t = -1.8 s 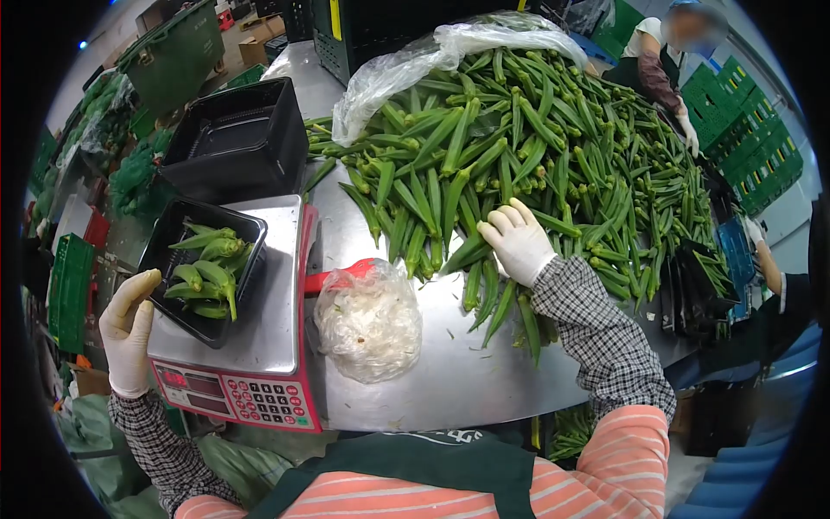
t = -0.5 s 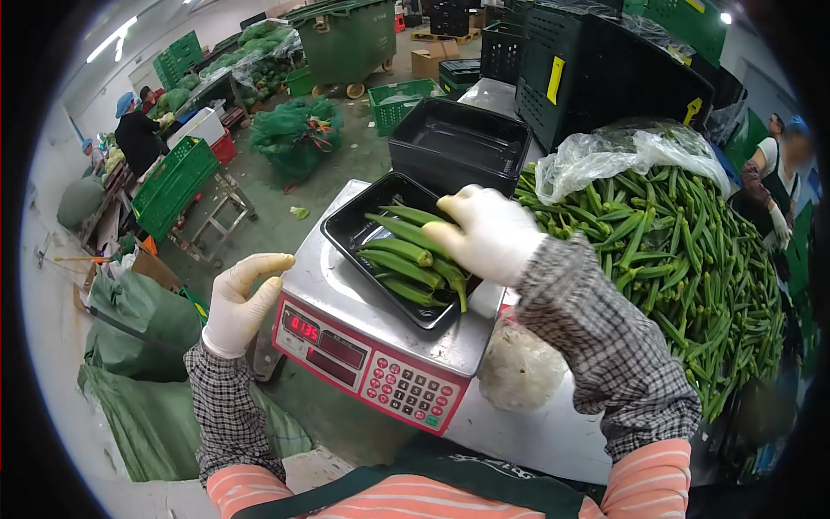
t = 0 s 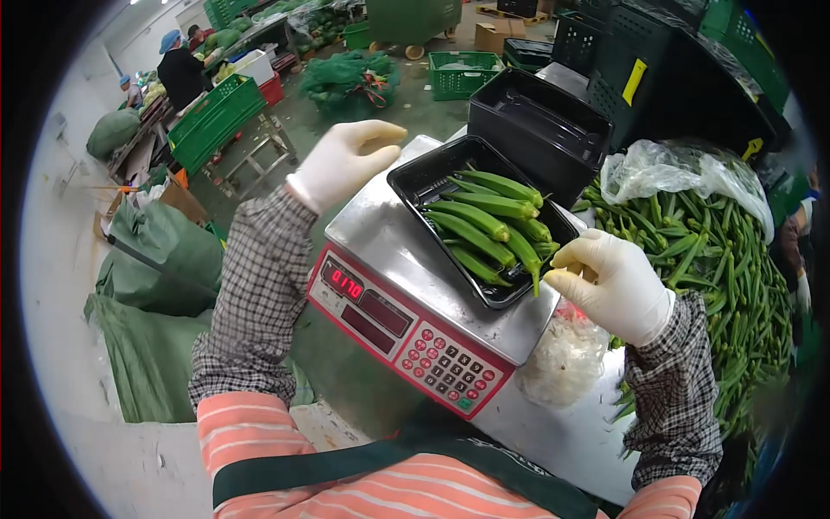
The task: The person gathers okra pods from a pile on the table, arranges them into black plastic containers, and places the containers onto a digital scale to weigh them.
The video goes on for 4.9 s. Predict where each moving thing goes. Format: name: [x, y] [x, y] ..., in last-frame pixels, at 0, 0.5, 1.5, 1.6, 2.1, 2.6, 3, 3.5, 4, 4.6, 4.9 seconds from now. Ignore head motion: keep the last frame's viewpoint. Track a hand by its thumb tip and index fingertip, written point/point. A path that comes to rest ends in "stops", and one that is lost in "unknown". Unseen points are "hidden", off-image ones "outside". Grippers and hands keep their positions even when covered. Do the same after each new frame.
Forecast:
black plastic tray: [482, 223] [483, 243] [626, 319] [672, 363] [679, 497] [676, 497] [687, 495] stops
black plastic tray: hidden hidden hidden hidden hidden hidden hidden [555, 88] [452, 111] [431, 137] [431, 174]
left hand: [394, 154]/[400, 136] [384, 212]/[394, 197] [580, 199]/[590, 152] [578, 175]/[584, 133] [582, 160]/[572, 139] [579, 162]/[569, 139] [576, 160]/[566, 137] [558, 116]/[549, 101] [460, 151]/[453, 126] [448, 174]/[420, 145] [465, 222]/[454, 188]
right hand: [555, 280]/[563, 270] [558, 265]/[567, 261] [669, 388]/[655, 378] [687, 432]/[678, 425] outside outside outside [712, 490]/[715, 488] [712, 472]/[721, 464] [709, 486]/[716, 483] [727, 457]/[727, 457]

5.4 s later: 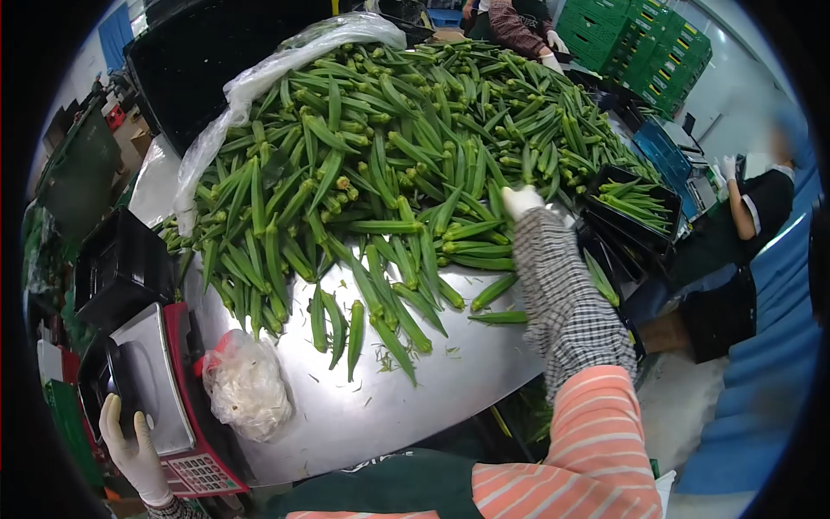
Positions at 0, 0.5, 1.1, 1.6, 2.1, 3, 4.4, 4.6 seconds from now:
loose clump of okra: [480, 234] [353, 280] [348, 302] stops
bunch of okra pods: hidden hidden [471, 309] [437, 348] [391, 419] [369, 421] [372, 421] [378, 418]
okra pod: hidden hidden hidden hidden hidden hidden [412, 307] [391, 363]
left hand: [132, 420]/[113, 398] [211, 419]/[193, 392] [360, 450]/[349, 429] [384, 453]/[384, 440] [383, 416]/[403, 400] [360, 412]/[377, 396] [341, 416]/[375, 393] [349, 421]/[381, 390]
right hand: [502, 193]/[531, 191] [362, 248]/[413, 234] [492, 306]/[485, 284] [468, 350]/[454, 340] [447, 402]/[419, 387] [451, 252]/[450, 247] [431, 339]/[425, 320] [410, 403]/[401, 377]

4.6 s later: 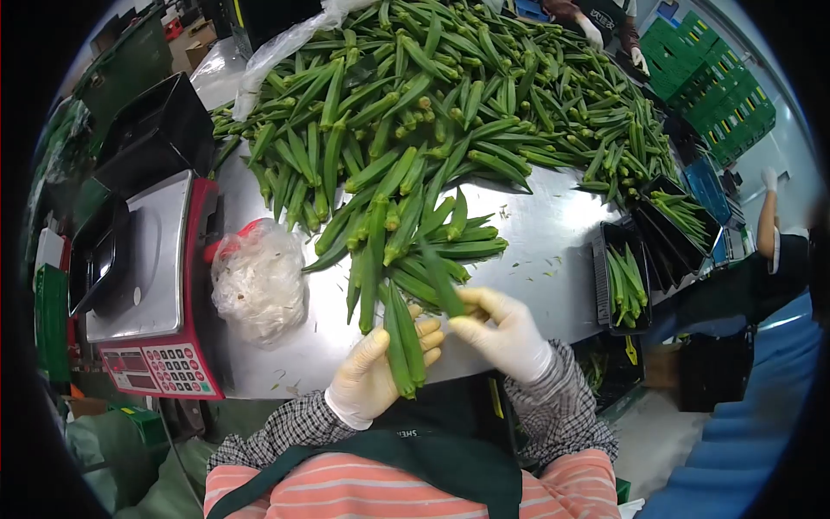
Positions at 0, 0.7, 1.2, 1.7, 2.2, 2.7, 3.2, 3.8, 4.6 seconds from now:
bunch of okra pods: [403, 343] [397, 354] [378, 352] [384, 348] [379, 341] [386, 330] [335, 326] [62, 244] [101, 240]
pair of okra pods: [469, 243] [469, 243] [468, 249] [484, 271] [424, 305] hidden hidden hidden hidden
left hand: [380, 330]/[418, 310] [370, 337]/[409, 325] [363, 352]/[389, 321] [369, 349]/[391, 308] [357, 339]/[394, 316] [362, 343]/[386, 309] [326, 332]/[352, 300] [62, 243]/[51, 218] [315, 361]/[319, 296]
right hand: [449, 328]/[446, 298] [456, 330]/[431, 321] [499, 259]/[494, 233] [511, 280]/[479, 281] [462, 306]/[419, 315] [428, 339]/[414, 310] [362, 383]/[344, 332] [423, 314]/[424, 272] [482, 278]/[466, 264]

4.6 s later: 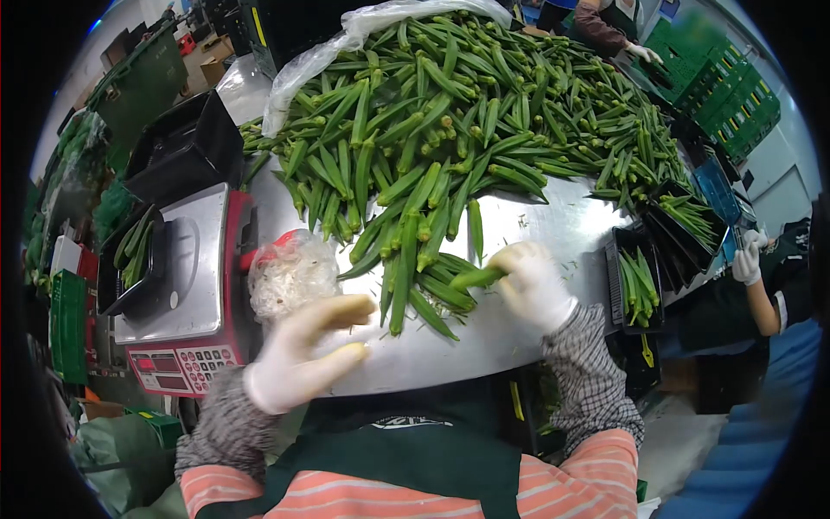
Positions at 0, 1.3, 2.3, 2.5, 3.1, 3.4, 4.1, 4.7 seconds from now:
bunch of okra pods: [477, 278] [368, 305] [354, 305] [349, 304] [355, 306] [346, 311] [103, 310] [113, 257]
okra pod: [476, 230] [534, 232] hidden hidden hidden hidden hidden hidden
okra pod: hidden hidden hidden hidden hidden hidden [320, 304] [343, 308]
left hand: [360, 354]/[363, 297] [388, 327]/[400, 319] [352, 306]/[382, 283] [348, 308]/[372, 283] [350, 308]/[375, 286] [339, 317]/[368, 289] [121, 302]/[107, 265] [85, 249]/[81, 227]
right hand: [504, 281]/[490, 269] [537, 265]/[532, 254] [402, 313]/[395, 283] [438, 267]/[445, 232] [425, 259]/[440, 227] [451, 248]/[462, 217] [314, 314]/[289, 269] [355, 299]/[338, 276]

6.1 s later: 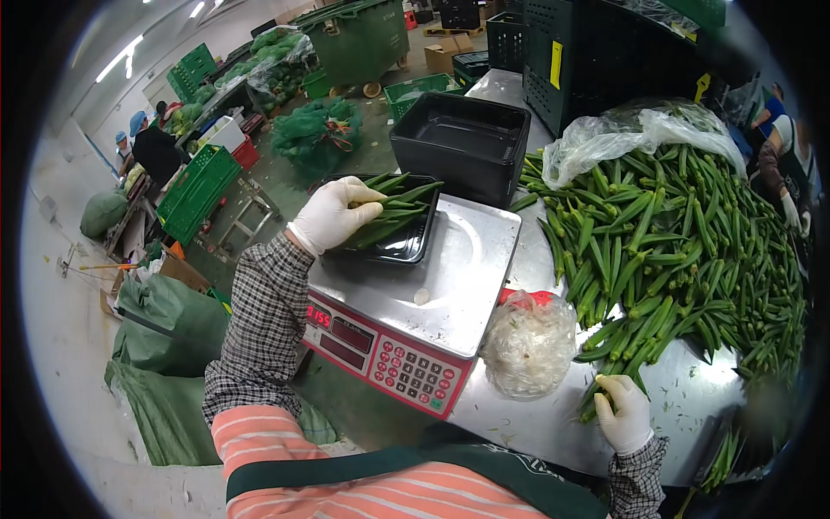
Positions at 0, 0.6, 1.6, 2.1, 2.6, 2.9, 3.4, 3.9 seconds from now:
okra pod: [593, 402] [551, 368] [557, 388] [627, 402] [615, 386] [616, 396] [680, 505] hidden
left hand: [375, 209]/[377, 199] [551, 326]/[554, 326] [555, 344]/[553, 349] [415, 177]/[406, 159] [424, 215]/[421, 198] [415, 197]/[417, 189] [552, 253]/[554, 245] [612, 410]/[593, 387]
right hand: [600, 399]/[603, 381] [536, 408]/[540, 361] [555, 414]/[542, 388] [619, 422]/[613, 399] [617, 404]/[592, 382] [621, 410]/[596, 389] outside/[675, 508] [661, 463]/[669, 451]

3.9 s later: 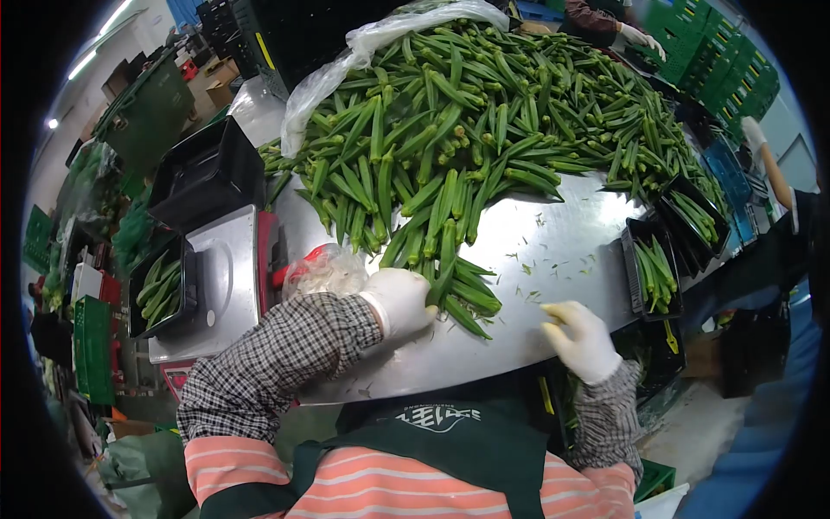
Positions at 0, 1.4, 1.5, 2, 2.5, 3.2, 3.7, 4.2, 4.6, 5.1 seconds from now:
black plastic tray: [163, 287] [163, 287] [163, 287] [174, 291] [274, 259] [665, 263] [658, 249] [660, 237] stops
black plastic tray: hidden hidden hidden hidden hidden [219, 162] [219, 164] [148, 144] [176, 282] [176, 282]
okra pod: [441, 283] [113, 329] [113, 329] [113, 329] [113, 329] hidden hidden hidden hidden hidden
okra pod: hidden hidden hidden hidden hidden hidden hidden hidden [449, 183] [654, 316]
left hand: [438, 311]/[406, 301] [99, 309]/[94, 293] [104, 305]/[100, 293] [139, 314]/[139, 316] [182, 257]/[189, 258] [210, 178]/[205, 173] [212, 172]/[209, 169] [149, 178]/[139, 182] [236, 331]/[205, 289] [448, 350]/[449, 319]
right hand: [550, 329]/[551, 311] [348, 265]/[346, 250] [336, 269]/[332, 254] [291, 291]/[287, 269] [337, 285]/[334, 252] [685, 294]/[676, 307] [686, 277]/[681, 286] [640, 272]/[652, 251] [456, 214]/[445, 193] [653, 325]/[654, 307]

